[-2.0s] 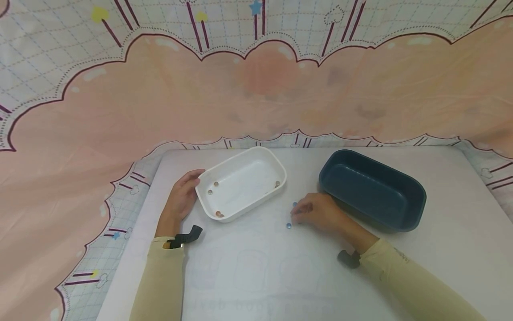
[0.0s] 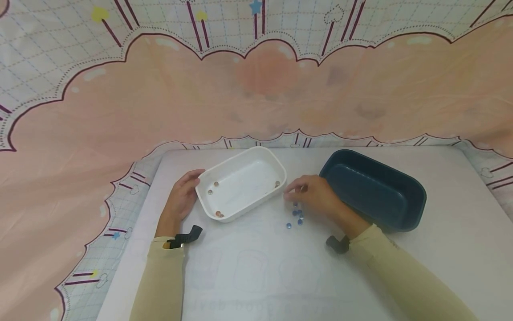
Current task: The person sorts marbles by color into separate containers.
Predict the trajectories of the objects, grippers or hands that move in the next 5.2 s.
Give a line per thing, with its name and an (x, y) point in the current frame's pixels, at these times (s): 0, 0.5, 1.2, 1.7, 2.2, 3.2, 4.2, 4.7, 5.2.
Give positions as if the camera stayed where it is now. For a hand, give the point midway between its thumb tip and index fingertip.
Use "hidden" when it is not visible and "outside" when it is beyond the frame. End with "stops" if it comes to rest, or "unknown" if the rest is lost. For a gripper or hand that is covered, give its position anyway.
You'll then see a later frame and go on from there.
pale pink glass marble: (285, 194) (277, 186) (272, 175) (268, 174) (268, 175) (257, 185) hidden hidden hidden
right hand: (280, 194) (273, 186) (268, 176) (264, 174) (263, 176) (263, 174) (271, 174) (284, 171) (321, 155)

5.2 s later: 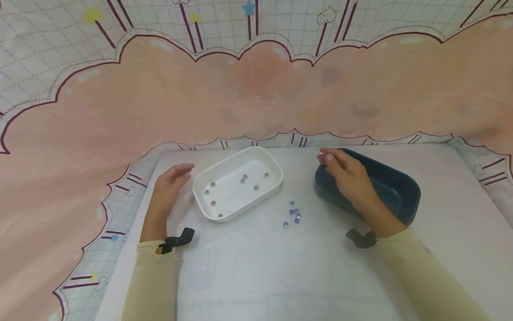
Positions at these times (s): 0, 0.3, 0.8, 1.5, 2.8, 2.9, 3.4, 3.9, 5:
dark teal container: (368, 187) (368, 187) (368, 187) (368, 187) (356, 187) (354, 186) (345, 183) stops
left hand: (186, 169) (193, 165) (234, 179) (277, 215) (281, 222) stops
right hand: (316, 153) (348, 144) (414, 141) unknown

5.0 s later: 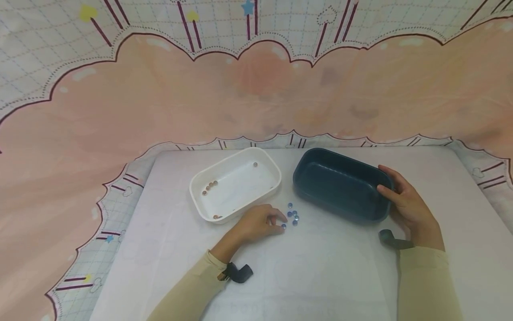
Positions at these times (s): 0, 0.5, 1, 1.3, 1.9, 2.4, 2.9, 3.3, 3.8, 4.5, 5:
blue glass marble: (283, 226) (284, 226) (286, 224) (287, 223) (293, 216) (298, 199) (303, 187) (308, 182) (312, 178) (312, 178) hidden
left hand: (280, 225) (279, 225) (281, 223) (282, 223) (288, 218) (293, 201) (297, 189) (302, 183) (306, 178) stops

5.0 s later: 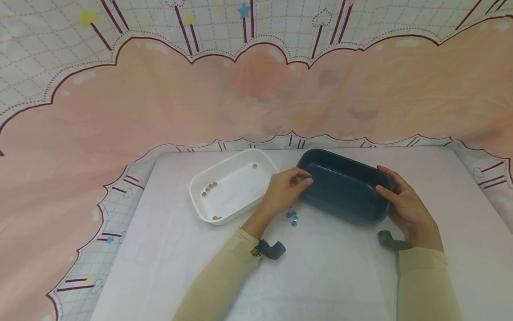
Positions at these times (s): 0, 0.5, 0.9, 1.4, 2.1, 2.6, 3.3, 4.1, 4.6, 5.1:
left hand: (306, 179) (306, 178) (303, 179) (298, 182) (294, 199) (290, 214) (289, 223) stops

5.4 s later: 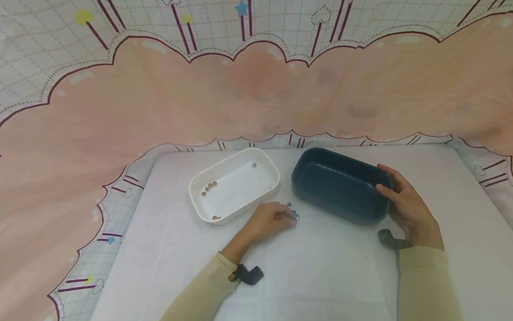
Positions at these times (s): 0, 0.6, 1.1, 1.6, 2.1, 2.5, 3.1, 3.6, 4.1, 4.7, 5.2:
blue glass marble: (294, 219) (295, 219) (297, 215) (302, 207) (305, 197) (307, 186) (310, 175) (310, 170) (310, 170) hidden hidden
left hand: (289, 220) (290, 219) (291, 215) (296, 207) (298, 197) (301, 186) (303, 175) stops

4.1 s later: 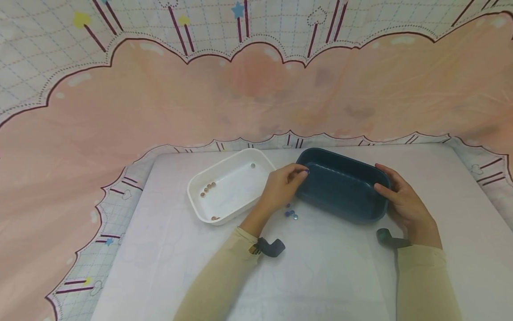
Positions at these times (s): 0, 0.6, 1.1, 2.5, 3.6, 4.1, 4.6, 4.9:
left hand: (301, 172) (301, 171) (300, 174) (296, 199) (291, 214) stops

